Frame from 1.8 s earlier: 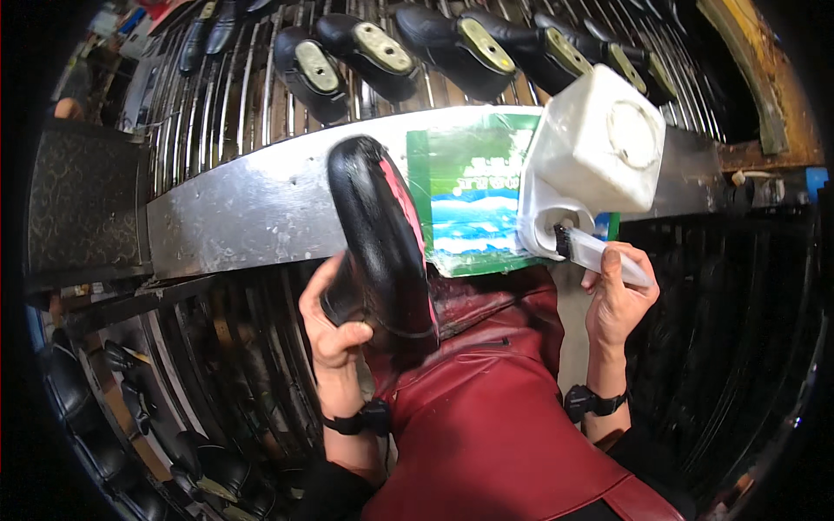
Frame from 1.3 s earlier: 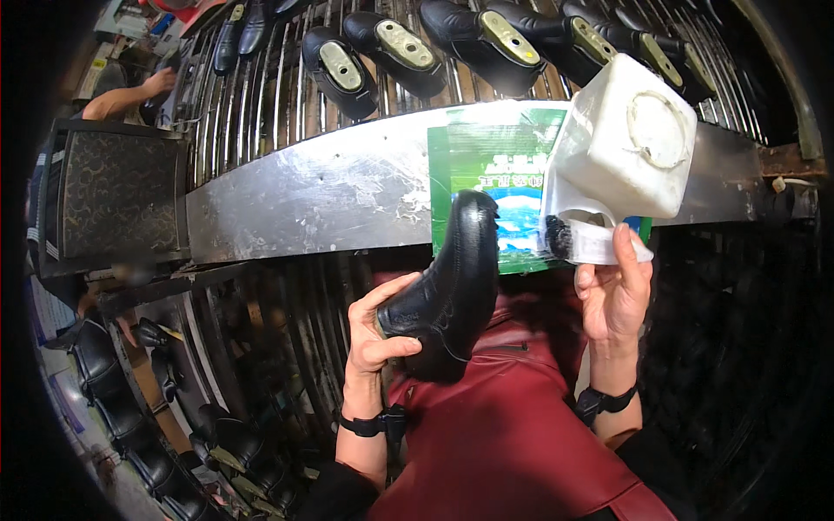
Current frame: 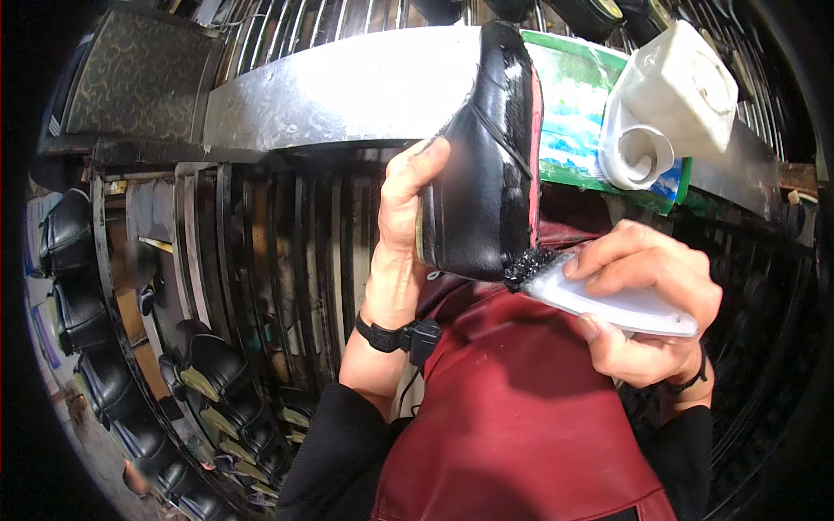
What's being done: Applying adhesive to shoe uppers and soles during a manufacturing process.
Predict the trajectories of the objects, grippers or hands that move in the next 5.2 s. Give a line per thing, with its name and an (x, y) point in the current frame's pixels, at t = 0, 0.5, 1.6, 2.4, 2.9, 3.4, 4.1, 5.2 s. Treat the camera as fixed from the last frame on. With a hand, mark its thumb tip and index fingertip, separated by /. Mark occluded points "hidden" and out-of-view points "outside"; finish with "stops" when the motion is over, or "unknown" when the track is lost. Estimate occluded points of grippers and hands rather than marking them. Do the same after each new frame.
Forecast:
white-handled glue brush: (599, 297) (655, 126) (599, 118) (669, 171) (643, 175) (548, 162) (538, 321) (614, 98)
black leather shoe on a last: (482, 163) (489, 141) (354, 5) outside stops
black leather shoe on a last: hidden hidden hidden (325, 351) (376, 205) (462, 196) (463, 196) (477, 81)
left hand: (433, 144)/(475, 137) (490, 173)/(484, 134) outside/(306, 10) (325, 357)/(316, 347) (390, 181)/(414, 166) (446, 196)/(448, 184) (447, 182)/(449, 156) (463, 120)/(455, 48)
right hand: (595, 318)/(599, 288) (658, 171)/(632, 122) (608, 120)/(608, 108) (680, 167)/(677, 160) (664, 170)/(651, 170) (537, 164)/(538, 157) (533, 333)/(532, 309) (603, 123)/(597, 85)

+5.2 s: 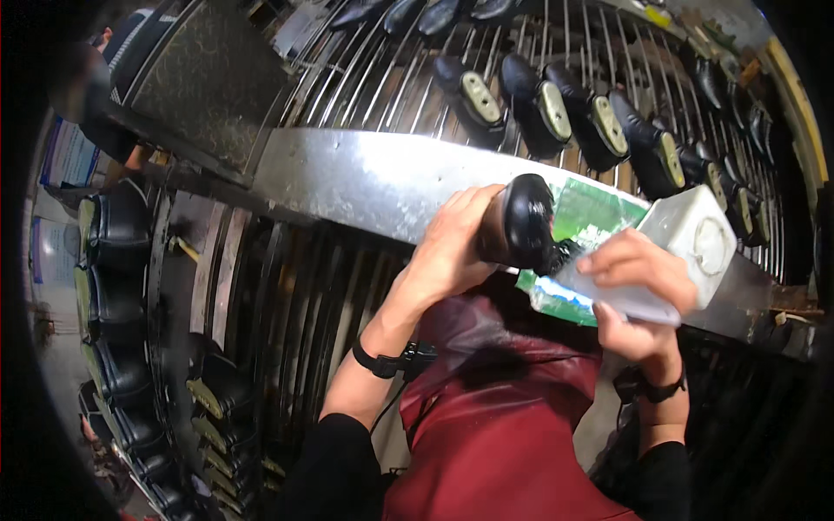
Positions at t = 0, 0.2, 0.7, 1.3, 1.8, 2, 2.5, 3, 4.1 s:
white-handled glue brush: (612, 287) (613, 285) (640, 316) (589, 361) (568, 390) (562, 407) (621, 377) (560, 349) (649, 269)
black leather shoe on a last: (519, 224) (501, 186) (508, 321) (513, 326) (504, 299) (503, 294) (515, 281) (479, 282) (447, 95)
left hand: (499, 252)/(508, 192) (489, 248)/(480, 186) (478, 347)/(482, 299) (477, 339)/(499, 294) (475, 295)/(491, 266) (473, 285)/(490, 261) (478, 266)/(509, 258) (431, 276)/(471, 255) (281, 436)/(277, 440)
right hand: (600, 301)/(603, 279) (613, 288)/(615, 276) (654, 309)/(644, 309) (595, 363)/(591, 359) (557, 401)/(567, 387) (549, 411)/(560, 397) (612, 398)/(606, 367) (578, 340)/(565, 331) (673, 283)/(663, 261)

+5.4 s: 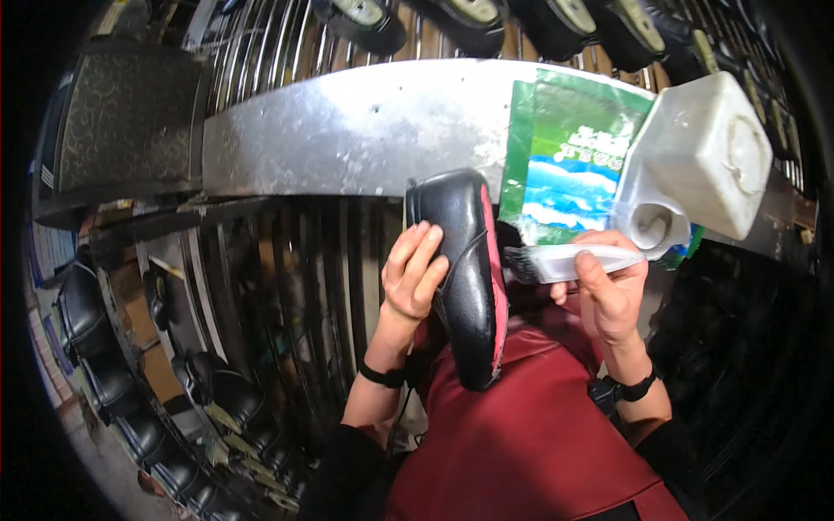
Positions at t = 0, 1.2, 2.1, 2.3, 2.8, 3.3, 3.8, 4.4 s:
white-handled glue brush: (571, 262) (547, 387) (601, 239) (614, 207) (659, 250) (641, 286) (577, 386) (571, 428)
black leather shoe on a last: (461, 271) (457, 278) (450, 155) (432, 117) (474, 253) (498, 285) (472, 257) (470, 251)
left hand: (443, 262)/(440, 258) (443, 254)/(437, 230) (420, 203)/(421, 129) (421, 185)/(408, 117) (445, 304)/(446, 239) (448, 329)/(470, 258) (429, 268)/(457, 229) (409, 234)/(455, 218)
right hand: (587, 250)/(581, 245) (542, 400)/(537, 379) (595, 271)/(589, 240) (611, 220)/(612, 200) (671, 243)/(662, 239) (662, 279)/(646, 274) (558, 397)/(569, 379) (567, 445)/(566, 429)

